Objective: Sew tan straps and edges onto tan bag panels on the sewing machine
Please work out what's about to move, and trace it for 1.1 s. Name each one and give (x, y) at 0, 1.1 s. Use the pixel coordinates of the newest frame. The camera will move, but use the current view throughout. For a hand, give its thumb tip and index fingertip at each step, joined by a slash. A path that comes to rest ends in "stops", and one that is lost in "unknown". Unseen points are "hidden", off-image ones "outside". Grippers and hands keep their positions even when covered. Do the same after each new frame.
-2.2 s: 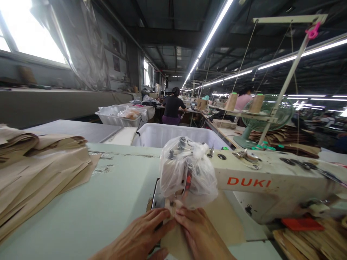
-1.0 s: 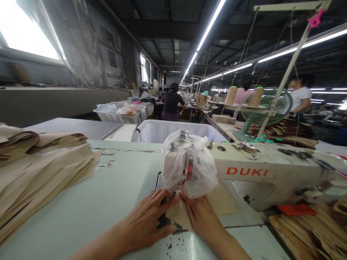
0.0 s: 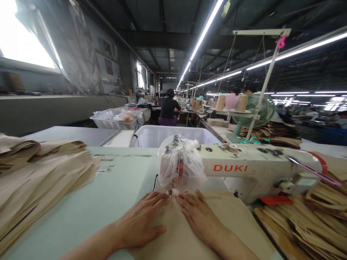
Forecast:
tan zippered bag panel: (201, 230) (205, 210)
left hand: (163, 231)/(171, 205) (166, 230)/(171, 198)
right hand: (181, 211)/(173, 200) (175, 208)/(172, 194)

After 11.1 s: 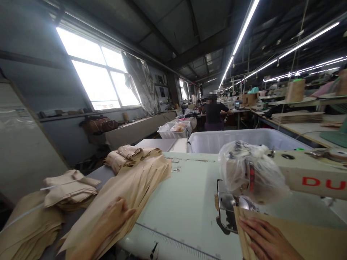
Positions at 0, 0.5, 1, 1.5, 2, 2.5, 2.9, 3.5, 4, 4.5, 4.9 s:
tan zippered bag panel: (293, 238) (301, 246) (321, 258) outside outside outside outside outside outside outside outside
tan panel with zipper slot: (108, 209) (129, 210) (151, 211) (174, 212) (182, 213) (182, 215) (183, 217) (187, 220) (190, 223) (196, 222) (192, 217)
right hand: (251, 244)/(240, 225) (250, 244)/(241, 225) (251, 245)/(239, 224) (245, 242)/(238, 223) outside/(240, 222) outside/(241, 222) outside/(240, 222) outside/(240, 222) (247, 246)/(239, 222) (245, 247)/(239, 223) (247, 255)/(240, 223)

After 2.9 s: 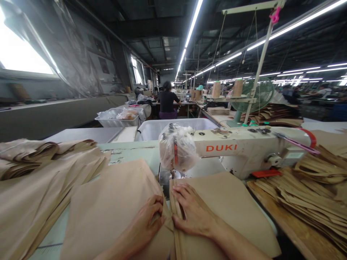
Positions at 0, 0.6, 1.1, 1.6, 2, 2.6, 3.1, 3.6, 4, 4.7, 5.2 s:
tan zippered bag panel: (221, 212) (220, 210) (222, 212) (221, 212) (221, 209) (222, 210) (226, 210) (222, 204) (223, 201) (220, 196) (222, 201)
tan panel with zipper slot: hidden hidden hidden (161, 249) (160, 246) (155, 245) (125, 213) (125, 213) (128, 202) (151, 203) (145, 208)
tan panel with zipper slot: (113, 209) (114, 211) (115, 213) (129, 208) (122, 205) (117, 207) (52, 211) outside (35, 192) hidden hidden
right hand: (174, 219)/(171, 191) (172, 216)/(171, 191) (172, 207)/(170, 191) (168, 209)/(170, 192) (171, 213)/(171, 192) (169, 219)/(171, 192) (171, 217)/(170, 192) (171, 217)/(170, 192) (177, 203)/(170, 191) (183, 208)/(169, 199) (182, 209)/(170, 197)

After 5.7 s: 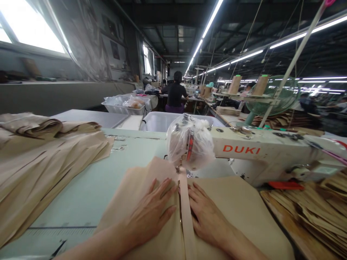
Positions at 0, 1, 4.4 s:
tan zippered bag panel: (230, 214) (227, 193) (252, 227)
tan panel with zipper slot: (146, 213) (149, 186) (146, 235)
left hand: (173, 208)/(178, 188) (176, 200)/(181, 176) (119, 240)/(128, 217)
right hand: (186, 209)/(175, 197) (187, 185)/(178, 175) (198, 219)/(186, 205)

